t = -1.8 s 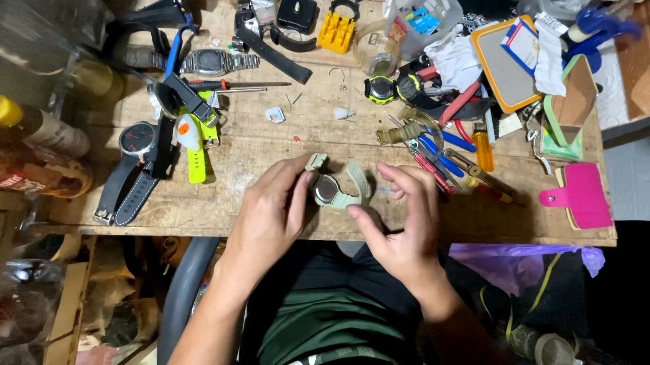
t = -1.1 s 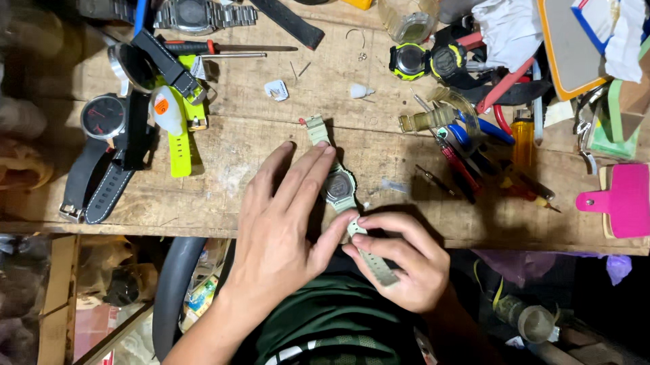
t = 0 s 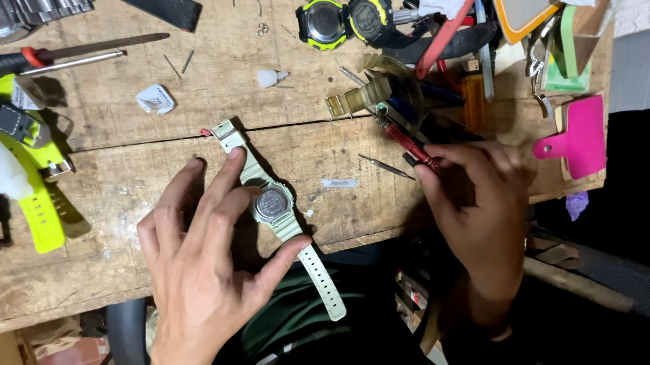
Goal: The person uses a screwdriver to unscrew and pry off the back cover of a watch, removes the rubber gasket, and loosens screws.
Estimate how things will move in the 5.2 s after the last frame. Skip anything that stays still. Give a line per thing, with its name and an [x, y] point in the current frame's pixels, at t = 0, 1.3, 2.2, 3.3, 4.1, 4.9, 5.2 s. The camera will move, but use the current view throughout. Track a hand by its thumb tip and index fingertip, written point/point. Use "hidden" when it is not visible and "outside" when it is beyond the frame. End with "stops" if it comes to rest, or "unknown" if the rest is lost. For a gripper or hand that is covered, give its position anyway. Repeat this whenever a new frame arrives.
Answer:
pale green digital watch: [271, 203] [280, 203] [277, 203] [273, 205] [260, 211] [265, 200] [265, 199]
small black precision screwdriver: hidden [431, 146] [415, 143] [430, 181] [382, 184] [299, 158] [301, 157]
short black precision screwdriver: [414, 163] [421, 171] [408, 184] [408, 184] hidden hidden hidden
left hand: [308, 241]/[253, 191] [317, 238]/[241, 166] [315, 243]/[241, 164] [311, 242]/[252, 174] [297, 246]/[250, 188] [302, 238]/[253, 202] [302, 236]/[250, 200]
right hand: [420, 165]/[428, 155] [445, 197]/[453, 196] [432, 156]/[427, 148] [430, 190]/[444, 188] [372, 182]/[401, 165] [290, 161]/[314, 149] [288, 157]/[315, 145]

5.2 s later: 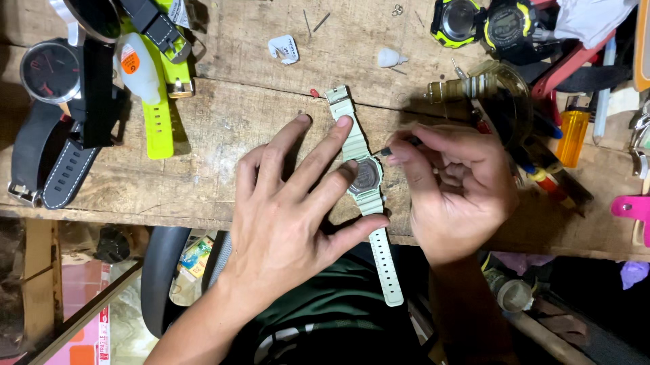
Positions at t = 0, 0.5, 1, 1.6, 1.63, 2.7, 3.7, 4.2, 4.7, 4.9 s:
small black precision screwdriver: [398, 147] [395, 149] [394, 150] [383, 158] [381, 158] [380, 169] [386, 165] [386, 165] [386, 159] [392, 158]
left hand: [390, 220]/[348, 173] [390, 221]/[350, 174] [388, 221]/[348, 173] [384, 220]/[343, 181] [384, 221]/[343, 181] [386, 220]/[342, 183] [385, 222]/[342, 184] stops
right hand: [393, 143]/[430, 137] [390, 142]/[420, 141] [384, 143]/[416, 144] [383, 154]/[392, 147] [385, 154]/[391, 145] [379, 170]/[384, 157] [386, 167]/[401, 157] [377, 165]/[392, 158] [386, 155]/[392, 148] [402, 161]/[405, 141]

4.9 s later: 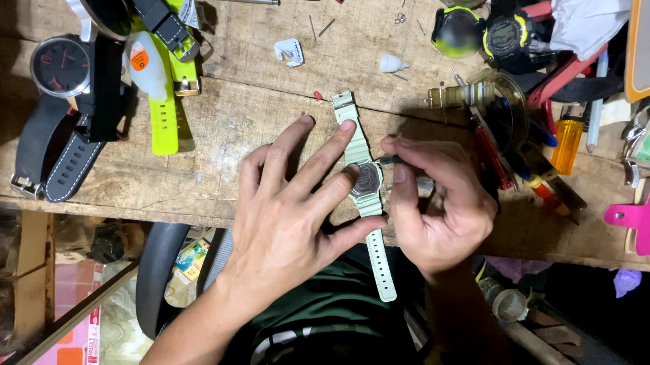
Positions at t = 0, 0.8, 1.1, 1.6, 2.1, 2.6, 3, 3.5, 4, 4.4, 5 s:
small black precision screwdriver: [393, 160] [406, 194] [404, 191] [398, 193] [392, 199] [392, 199] [384, 197] [399, 194] [397, 194] [393, 198] [402, 193]
right hand: [403, 162]/[407, 144] [413, 198]/[430, 192] [407, 194]/[424, 190] [402, 198]/[419, 195] [394, 207]/[396, 207] [389, 203]/[407, 200] [396, 200]/[393, 199] [405, 199]/[414, 184] [396, 198]/[408, 193] [393, 203]/[409, 197] [404, 196]/[408, 183]

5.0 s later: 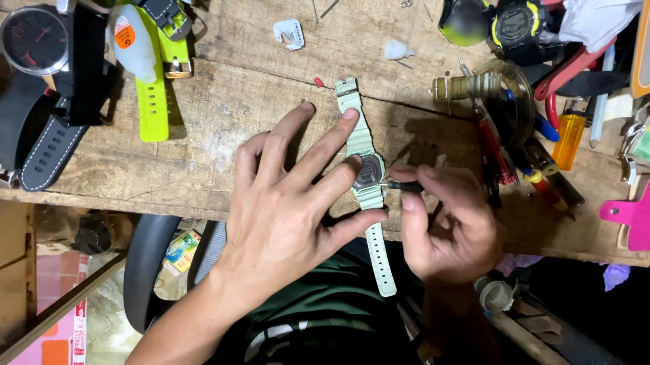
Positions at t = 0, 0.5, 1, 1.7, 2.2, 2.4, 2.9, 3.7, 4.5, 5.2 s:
small black precision screwdriver: [406, 187] [403, 186] [416, 181] [383, 194] [379, 196] [373, 198] [362, 196] [375, 201] [365, 198] [371, 200]
right hand: [408, 189]/[413, 176] [408, 190]/[414, 174] [421, 187]/[435, 164] [384, 197]/[394, 187] [380, 197]/[385, 188] [364, 210]/[381, 196] [371, 203]/[368, 199] [379, 211]/[405, 200] [372, 216]/[370, 199] [368, 203]/[387, 206]

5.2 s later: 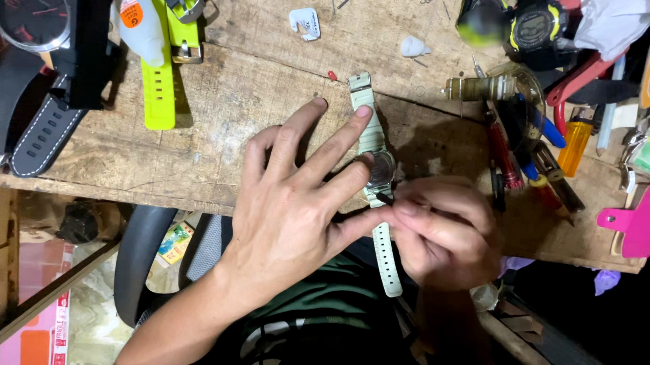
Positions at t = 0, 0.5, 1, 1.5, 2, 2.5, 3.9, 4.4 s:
small black precision screwdriver: [386, 200] [387, 200] [388, 196] [391, 196] [390, 193] [396, 158] [376, 167] [376, 170]
left hand: [401, 217]/[353, 182] [399, 217]/[358, 174] [400, 219]/[359, 187] [398, 217]/[351, 200] [396, 216]/[352, 197] [397, 221]/[350, 200] [398, 208]/[360, 192] [401, 214]/[371, 180]
right hand: [382, 203]/[404, 206] [384, 205]/[402, 201] [390, 203]/[403, 199] [393, 201]/[413, 196] [399, 199]/[406, 195] [405, 161]/[425, 150] [381, 165]/[386, 157] [374, 167]/[387, 155]

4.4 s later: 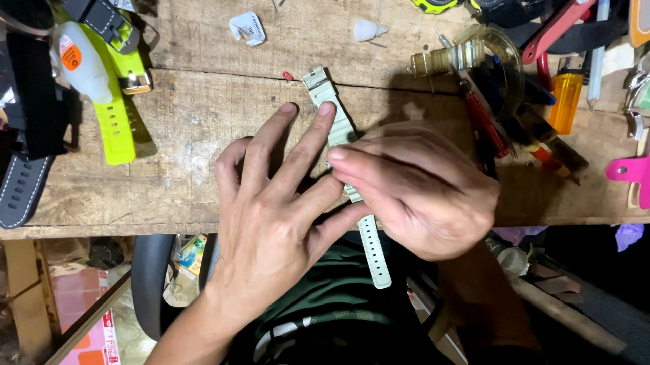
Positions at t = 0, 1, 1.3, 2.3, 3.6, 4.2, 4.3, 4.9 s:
small black precision screwdriver: [334, 167] [344, 164] hidden hidden [360, 151] [368, 145] [401, 128] [427, 141]
left hand: [374, 205]/[340, 176] [377, 208]/[335, 184] [374, 205]/[349, 165] [375, 207]/[335, 185] [378, 214]/[329, 192] [379, 217]/[327, 193] stops
right hand: [335, 163]/[340, 152] [344, 164]/[337, 134] [328, 168]/[341, 153] [346, 158]/[340, 158] [348, 159]/[354, 139] [346, 160]/[355, 140] [362, 148]/[366, 127] [386, 141]/[389, 127]

